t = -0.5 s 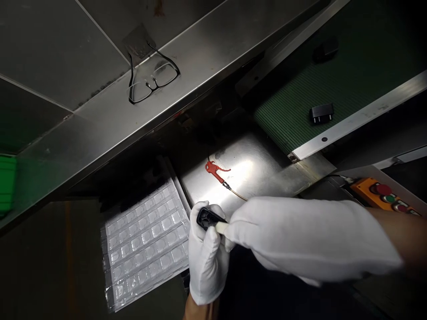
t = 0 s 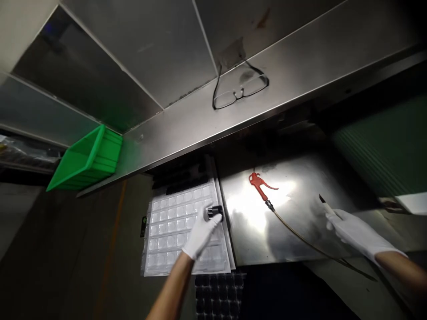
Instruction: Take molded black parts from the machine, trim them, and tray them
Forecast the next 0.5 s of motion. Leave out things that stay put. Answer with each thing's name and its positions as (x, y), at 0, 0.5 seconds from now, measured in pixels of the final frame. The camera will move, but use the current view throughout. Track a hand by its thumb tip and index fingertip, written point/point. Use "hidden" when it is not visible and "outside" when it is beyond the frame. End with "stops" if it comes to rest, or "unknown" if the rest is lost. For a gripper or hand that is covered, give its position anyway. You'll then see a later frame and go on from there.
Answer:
black molded plastic part: (214, 212) (191, 169)
slim trimming knife: (330, 210) (301, 191)
left hand: (222, 213)/(216, 204) (193, 172)/(192, 168)
right hand: (329, 209)/(329, 223) (299, 189)/(302, 191)

